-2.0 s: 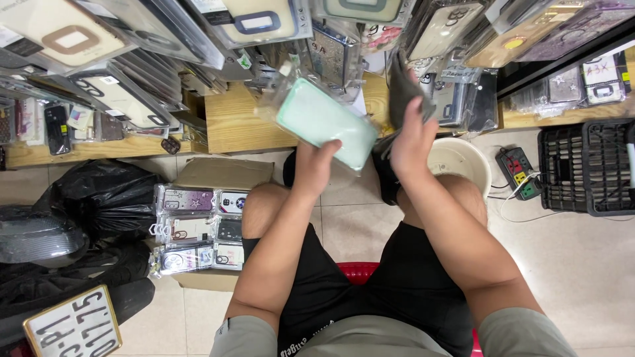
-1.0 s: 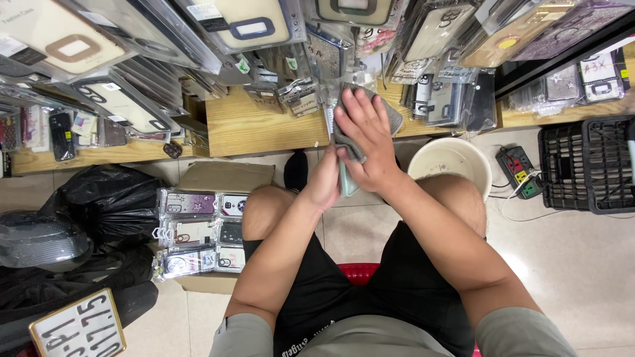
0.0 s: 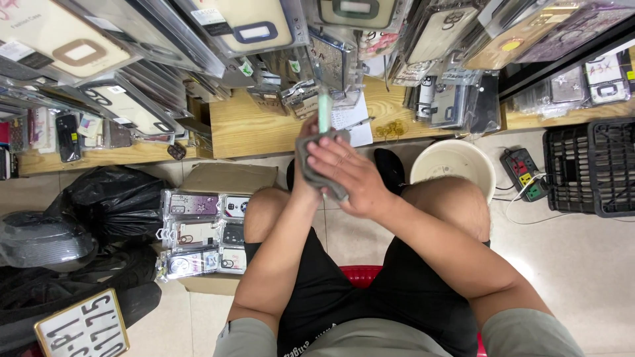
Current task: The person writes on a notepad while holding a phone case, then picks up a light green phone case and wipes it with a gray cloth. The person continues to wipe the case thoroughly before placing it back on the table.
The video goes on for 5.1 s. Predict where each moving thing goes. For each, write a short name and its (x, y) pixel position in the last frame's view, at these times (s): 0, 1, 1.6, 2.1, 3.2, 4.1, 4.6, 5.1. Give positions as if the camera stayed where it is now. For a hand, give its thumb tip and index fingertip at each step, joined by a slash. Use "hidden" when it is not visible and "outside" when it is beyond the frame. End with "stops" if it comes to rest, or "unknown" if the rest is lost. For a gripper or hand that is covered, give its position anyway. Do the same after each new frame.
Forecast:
light green phone case in clear plastic sleeve: (324, 124) (341, 174) (337, 163) (345, 164) (338, 189) (341, 206) (346, 180) (346, 172)
gray cloth: (321, 162) (350, 131) (358, 131) (369, 126) (348, 146) (345, 151) (362, 132) (375, 118)
left hand: (318, 128)/(324, 113) (342, 154)/(355, 143) (344, 160)/(360, 145) (353, 154)/(357, 149) (352, 165)/(359, 156) (350, 168)/(358, 153) (341, 168)/(340, 132) (348, 162)/(349, 122)
right hand: (318, 190)/(308, 161) (346, 161)/(335, 136) (345, 170)/(335, 139) (368, 129)/(361, 108) (336, 179)/(324, 161) (324, 192)/(311, 156) (361, 143)/(355, 120) (378, 144)/(366, 116)

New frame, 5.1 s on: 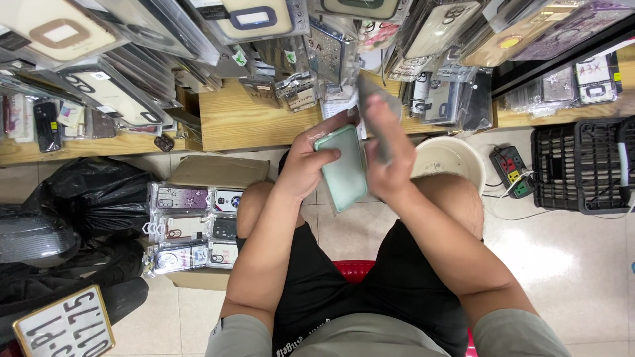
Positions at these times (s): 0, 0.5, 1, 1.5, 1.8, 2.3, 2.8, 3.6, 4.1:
light green phone case in clear plastic sleeve: (343, 167) (343, 182) (329, 158) (346, 125) (309, 117) (311, 108) (349, 170) (293, 110) (345, 164)
gray cloth: (375, 111) (350, 124) (362, 147) (377, 128) (360, 128) (321, 156) (354, 110) (312, 157) (360, 107)
left hand: (345, 156)/(347, 115) (343, 165)/(346, 140) (326, 136)/(322, 104) (330, 123)/(324, 110) (307, 118)/(293, 90) (265, 123)/(320, 109) (343, 146)/(359, 120) (277, 119)/(286, 89) (342, 136)/(358, 111)
right hand: (377, 138)/(366, 110) (352, 157)/(338, 137) (345, 132)/(341, 135) (356, 115)/(359, 122) (376, 120)/(367, 142) (300, 196)/(290, 165) (346, 131)/(342, 97) (294, 200)/(282, 169) (348, 138)/(346, 99)

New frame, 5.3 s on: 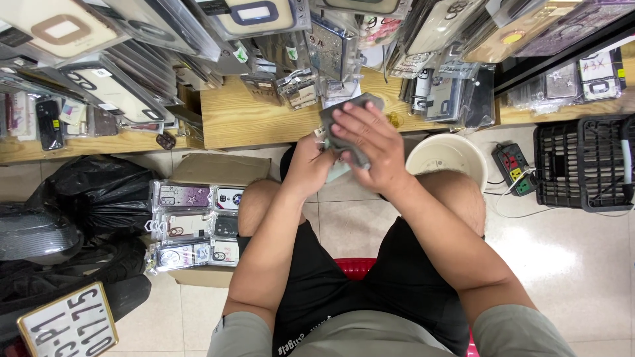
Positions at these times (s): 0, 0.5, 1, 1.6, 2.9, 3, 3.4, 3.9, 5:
light green phone case in clear plastic sleeve: (337, 169) (335, 181) (339, 155) (336, 165) (332, 178) (334, 177) (346, 155) (331, 185) (336, 148)
gray cloth: (349, 124) (353, 128) (382, 115) (339, 125) (333, 129) (338, 126) (376, 124) (332, 134) (359, 117)
left hand: (343, 142)/(354, 140) (349, 144)/(358, 131) (342, 134)/(348, 113) (342, 141)/(351, 129) (342, 141)/(349, 127) (342, 145)/(351, 133) (347, 143)/(354, 119) (340, 141)/(343, 114) (329, 128)/(324, 105)
right hand: (342, 156)/(333, 128) (331, 167)/(324, 130) (406, 101)/(387, 110) (332, 158)/(321, 130) (329, 165)/(314, 140) (338, 162)/(320, 139) (384, 114)/(381, 139) (323, 173)/(307, 139) (356, 121)/(346, 105)

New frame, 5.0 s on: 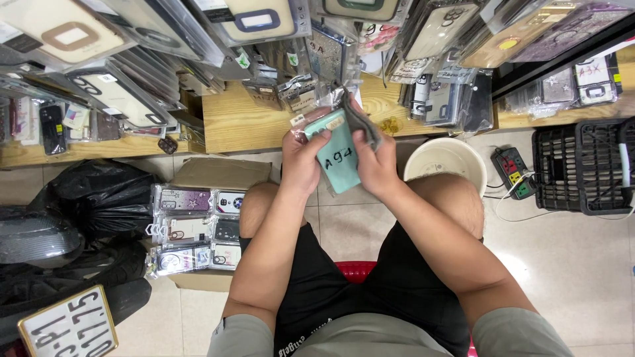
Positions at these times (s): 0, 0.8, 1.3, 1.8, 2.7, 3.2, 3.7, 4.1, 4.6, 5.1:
light green phone case in clear plastic sleeve: (336, 151) (284, 124) (342, 151) (335, 151) (337, 182) (341, 164) (337, 190) (340, 175) (334, 166) (284, 137)
gray cloth: (359, 121) (350, 142) (357, 114) (373, 110) (346, 129) (377, 126) (336, 132) (361, 127) (355, 138) (330, 169)
left hand: (330, 131)/(325, 109) (249, 106)/(240, 100) (346, 132)/(337, 108) (335, 133)/(333, 107) (344, 154)/(354, 140) (345, 151)/(347, 119) (342, 159)/(348, 130) (336, 160)/(338, 127) (320, 130)/(322, 108) (264, 114)/(266, 108)
right hand: (356, 125)/(346, 109) (353, 134)/(351, 143) (359, 126)/(349, 101) (377, 118)/(369, 99) (336, 163)/(325, 142) (400, 113)/(382, 123) (326, 169)/(313, 142) (371, 138)/(351, 120) (363, 166)/(343, 129) (344, 190)/(319, 169)

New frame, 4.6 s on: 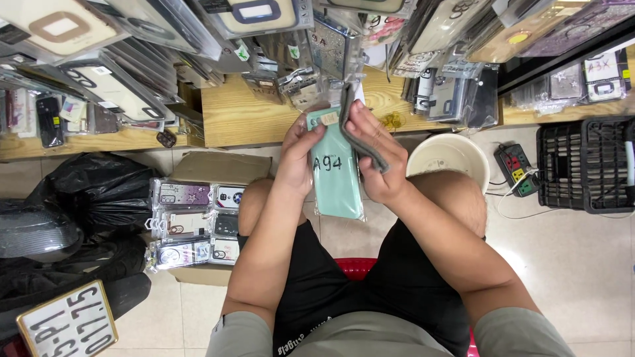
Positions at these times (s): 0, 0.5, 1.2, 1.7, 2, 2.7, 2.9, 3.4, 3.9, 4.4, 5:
light green phone case in clear plastic sleeve: (335, 162) (284, 132) (314, 131) (342, 182) (339, 189) (275, 115) (264, 114) (321, 106) (318, 107) (314, 111) (287, 101)
gray cloth: (357, 134) (331, 166) (353, 138) (352, 119) (350, 125) (315, 154) (329, 154) (387, 120) (377, 125) (378, 125) (353, 134)
left hand: (321, 125)/(323, 102) (263, 108)/(266, 102) (292, 114)/(299, 92) (328, 117)/(341, 98) (311, 119)/(346, 109) (255, 101)/(266, 82) (230, 101)/(239, 89) (333, 123)/(329, 103) (333, 121)/(327, 106) (328, 122)/(324, 105) (301, 113)/(291, 90)
right hand: (365, 163)/(345, 125) (345, 189)/(319, 166) (355, 132)/(335, 117) (328, 167)/(326, 118) (322, 169)/(319, 127) (309, 193)/(294, 172) (335, 163)/(315, 149) (402, 109)/(392, 100) (385, 110)/(365, 97) (383, 108)/(372, 107) (370, 115)/(361, 125)

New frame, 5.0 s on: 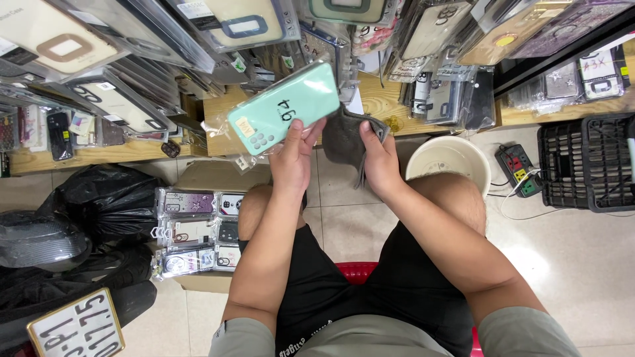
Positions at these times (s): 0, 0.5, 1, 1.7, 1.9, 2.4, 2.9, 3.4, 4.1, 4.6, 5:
light green phone case in clear plastic sleeve: (283, 109) (321, 112) (299, 114) (328, 141) (330, 130) (310, 122) (309, 126) (300, 120) (300, 122) (294, 119) (292, 114)
gray cloth: (349, 139) (386, 124) (317, 159) (391, 98) (389, 99) (434, 83) (402, 84) (365, 88) (375, 68) (372, 79) (372, 79)
left hand: (297, 121)/(287, 99) (322, 127)/(327, 123) (269, 118)/(312, 106) (307, 122)/(309, 103) (319, 130)/(285, 100) (300, 124)/(288, 110) (298, 127)/(288, 114) (284, 123)/(279, 114) (286, 121)/(279, 111) (279, 118)/(271, 108) (275, 117)/(269, 108)
right hand: (364, 120)/(357, 130) (362, 116)/(373, 102) (304, 208)/(287, 170) (419, 75)/(408, 88) (419, 70)/(410, 84) (475, 57)/(461, 57) (427, 57)/(416, 74) (364, 93)/(366, 96) (368, 84)/(370, 81) (350, 138)/(349, 136) (351, 135)/(344, 123)

